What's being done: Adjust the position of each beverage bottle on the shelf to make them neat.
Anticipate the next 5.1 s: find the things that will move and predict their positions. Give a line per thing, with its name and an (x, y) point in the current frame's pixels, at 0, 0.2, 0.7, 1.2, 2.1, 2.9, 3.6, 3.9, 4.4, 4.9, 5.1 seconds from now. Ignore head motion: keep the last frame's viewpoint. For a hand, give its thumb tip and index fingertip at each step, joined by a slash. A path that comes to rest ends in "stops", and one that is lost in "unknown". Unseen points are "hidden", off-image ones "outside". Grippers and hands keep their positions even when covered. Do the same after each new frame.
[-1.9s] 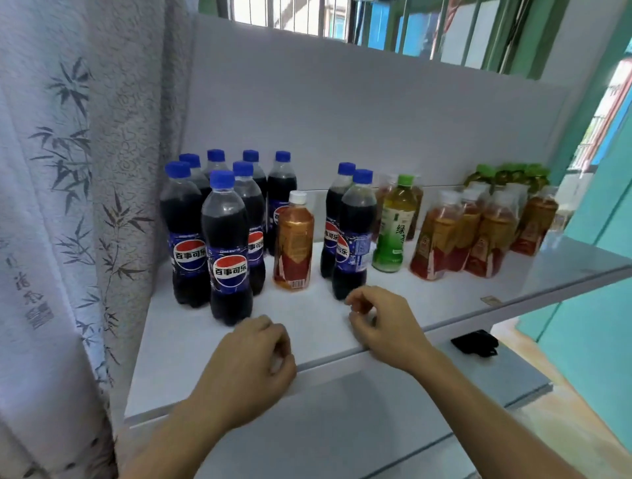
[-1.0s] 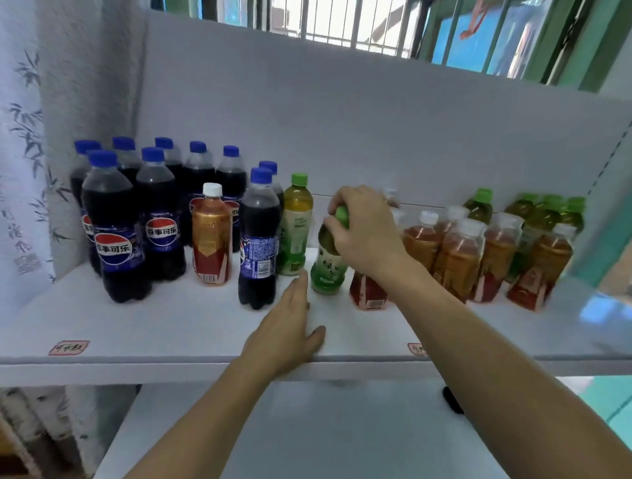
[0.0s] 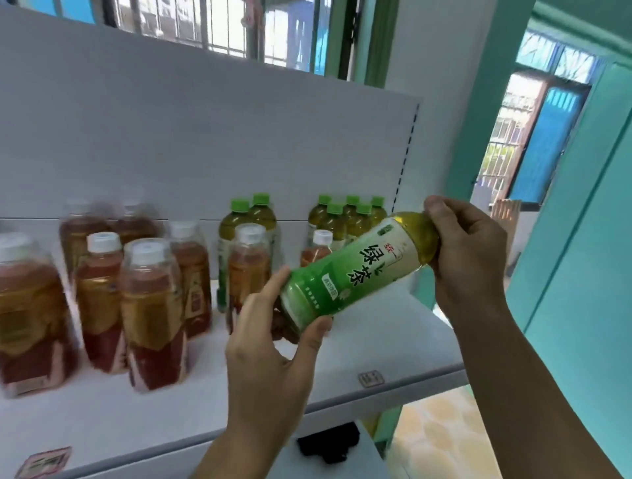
green tea bottle: (355, 269) (423, 255) (391, 245) (390, 248) (389, 267) stops
green tea bottle: (263, 225) (263, 225) (263, 225) (263, 225) (283, 218) (410, 232) (388, 261) (388, 263) (393, 265) (393, 277) (393, 277)
green tea bottle: (233, 237) (233, 237) (233, 237) (233, 237) (233, 237) (233, 237) (233, 237) (233, 237) (233, 237) (251, 231) (268, 207)
left hand: (325, 316)/(290, 264) (396, 301)/(369, 261) (410, 287)/(403, 278) (406, 295)/(399, 291) (306, 325)/(322, 320) (423, 281)/(405, 265) (410, 297)/(413, 284) (410, 298)/(407, 285) (410, 300)/(420, 295) (306, 333)/(315, 329) (304, 314)/(322, 304)
right hand: (429, 198)/(422, 201) (467, 180)/(469, 182) (388, 208)/(386, 209) (393, 209)/(389, 195) (284, 176)/(281, 176) (421, 170)/(418, 162) (402, 217)/(400, 211) (407, 218)/(405, 212) (388, 218)/(386, 211) (240, 220)/(236, 214) (268, 166)/(267, 165)

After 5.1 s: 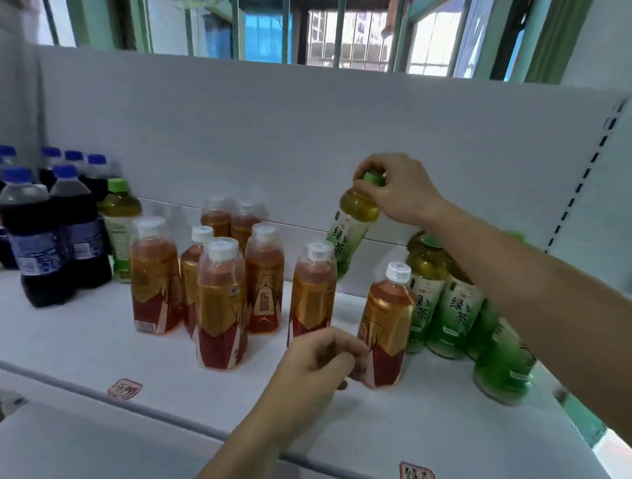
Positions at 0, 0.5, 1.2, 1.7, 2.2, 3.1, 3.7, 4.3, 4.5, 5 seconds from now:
green tea bottle: (351, 225) (531, 149) (467, 309) (477, 323) hidden hidden hidden (479, 336) stops
green tea bottle: (120, 229) (120, 229) (120, 229) (120, 229) (120, 229) (105, 229) (119, 251) (474, 344) (467, 322) (427, 308)
left hand: (345, 354)/(367, 352) (460, 225)/(486, 213) (482, 379)/(456, 348) (488, 385)/(459, 365) (255, 397)/(248, 396) (92, 301)/(88, 274) (4, 270)/(34, 271) (432, 420)/(412, 372) (474, 411)/(454, 376) (446, 388)/(447, 374)
right hand: (353, 182)/(353, 181) (626, 28)/(619, 31) (472, 257)/(469, 254) (495, 272)/(483, 256) (284, 229)/(275, 218) (84, 179)/(90, 179) (145, 216)/(168, 202) (572, 269)/(588, 249) (492, 246)/(491, 225) (436, 246)/(425, 239)

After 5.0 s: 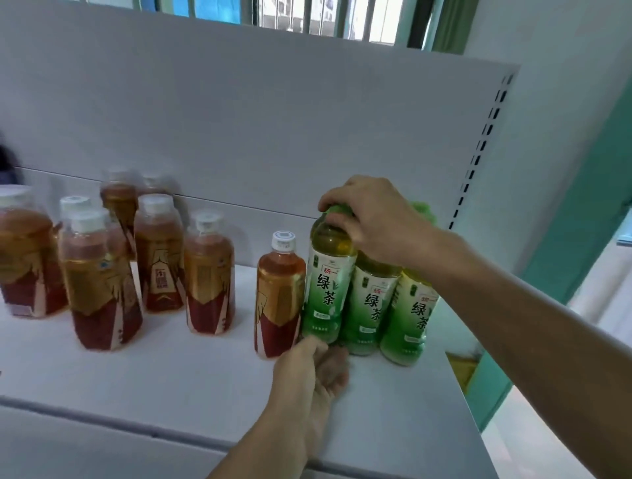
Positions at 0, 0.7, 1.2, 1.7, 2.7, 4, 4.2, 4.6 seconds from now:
green tea bottle: (329, 278) (324, 292) (310, 300) stops
gold energy drink bottle with clear cup lid: (209, 276) (209, 276) (208, 275) (214, 241) hidden hidden hidden hidden
gold energy drink bottle with clear cup lid: (160, 255) (160, 255) (160, 255) (160, 255) (153, 256) outside stops
gold energy drink bottle with clear cup lid: (28, 254) (28, 254) (28, 254) (28, 254) (28, 254) (71, 219) (89, 226) (101, 229)
gold energy drink bottle with white cap: (67, 219) (67, 219) (67, 219) (67, 219) (67, 219) (67, 219) (67, 219) (51, 254)
left hand: (332, 353)/(338, 341) (314, 359)/(324, 345) (177, 313)/(183, 292) (184, 342)/(206, 301) (176, 326)/(192, 296) (72, 252)/(78, 225) (93, 259)/(98, 233) (90, 256)/(95, 233)
right hand: (323, 213)/(317, 208) (302, 212)/(296, 204) (170, 231)/(197, 223) (191, 208)/(215, 192) (154, 245)/(141, 215) (32, 187)/(85, 170) (50, 197)/(96, 179) (7, 202)/(41, 191)

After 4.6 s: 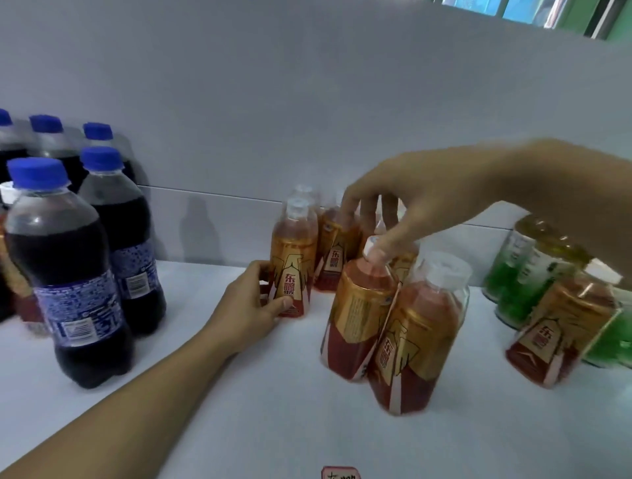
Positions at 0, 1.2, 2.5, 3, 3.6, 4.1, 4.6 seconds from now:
gold energy drink bottle with clear cup lid: (292, 260) (314, 242) stops
gold energy drink bottle with white cap: (357, 311) (347, 272) stops
gold energy drink bottle with clear cup lid: (417, 336) (417, 336) (301, 288) (304, 284) (304, 284) (304, 284) (297, 283)
gold energy drink bottle with white cap: (563, 326) (563, 326) (563, 326) (563, 326) (554, 317) (376, 299) (359, 296)
left hand: (290, 295)/(278, 264) (300, 268)/(295, 234) (313, 335)/(282, 278) (494, 390)/(488, 364) (586, 382)/(531, 326) (376, 347)/(347, 327) (309, 337)/(276, 307)
right hand: (360, 260)/(345, 234) (365, 205)/(360, 191) (309, 266)/(278, 219) (560, 263)/(543, 244) (564, 277)/(570, 273) (382, 243)/(383, 245) (351, 246)/(344, 239)

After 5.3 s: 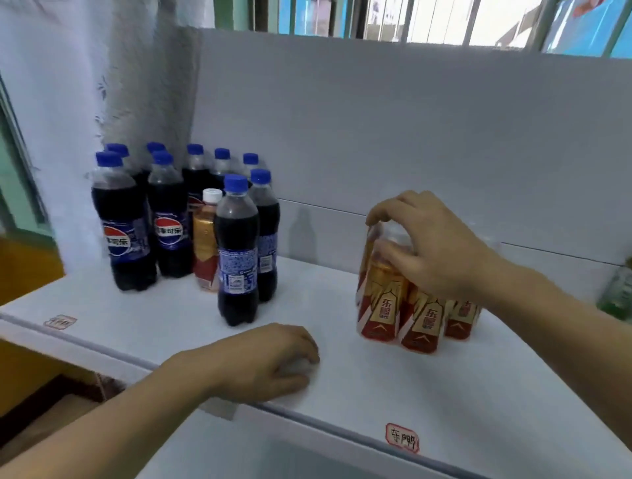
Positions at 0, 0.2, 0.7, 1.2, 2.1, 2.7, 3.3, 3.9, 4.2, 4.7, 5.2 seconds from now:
gold energy drink bottle with clear cup lid: (385, 286) (382, 302) (382, 302) (382, 302) (382, 302) (386, 284) (382, 284) (385, 280) (380, 287) stops
gold energy drink bottle with white cap: (206, 242) (206, 242) (197, 243) (156, 238) (505, 319) (495, 313) (484, 305) (473, 310) (473, 310) (473, 310) hidden
left hand: (312, 371)/(323, 351) (236, 357)/(249, 343) (192, 286)/(188, 256) (159, 277)/(156, 229) (490, 356)/(470, 334) (388, 307)/(372, 282) (384, 325)/(367, 283) (385, 329)/(367, 288) (331, 346)/(334, 331) (197, 307)/(206, 294) (193, 284)/(211, 264)
right hand: (375, 238)/(367, 223) (287, 241)/(277, 226) (200, 197)/(199, 200) (141, 155)/(164, 163) (485, 252)/(527, 269) (524, 266)/(536, 246) (466, 340)/(491, 300) (472, 347)/(481, 342) (369, 318)/(375, 306) (268, 254)/(268, 248) (262, 160)/(262, 163)

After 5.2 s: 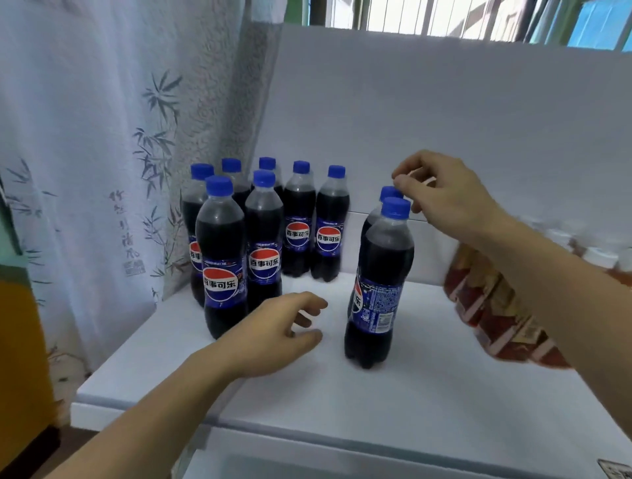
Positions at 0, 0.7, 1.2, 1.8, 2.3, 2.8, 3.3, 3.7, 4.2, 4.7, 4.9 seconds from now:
Pepsi bottle with blue cap: (196, 235) (196, 235) (195, 231) (197, 232) (206, 229) (206, 227) (213, 228) (182, 99) (334, 120) (317, 234) (318, 233)
Pepsi bottle with blue cap: (236, 188) (236, 188) (229, 208) (234, 222) (221, 208) (219, 180) stops
Pepsi bottle with blue cap: (264, 245) (264, 245) (264, 245) (264, 245) (264, 245) (291, 231) (286, 226) stops
Pepsi bottle with blue cap: (222, 260) (222, 260) (222, 260) (222, 260) (222, 260) (222, 260) (222, 260) (222, 260) (222, 260) (238, 263) (243, 264)
left hand: (321, 328)/(330, 300) (175, 223)/(180, 222) (216, 263)/(214, 233) (220, 262)/(213, 235) (230, 264)/(221, 230) (233, 275)/(237, 251) (235, 277)/(241, 253) (225, 161)/(213, 142) (202, 164)/(225, 156) unknown
right hand: (396, 178)/(393, 181) (236, 140)/(242, 144) (225, 182)/(236, 175) (236, 179)/(265, 179) (236, 161)/(258, 163) (286, 183)/(292, 182) (279, 173)/(288, 169) (185, 21)/(206, 36) (305, 4)/(338, 40) (319, 191)/(339, 193) (319, 183)/(343, 180)

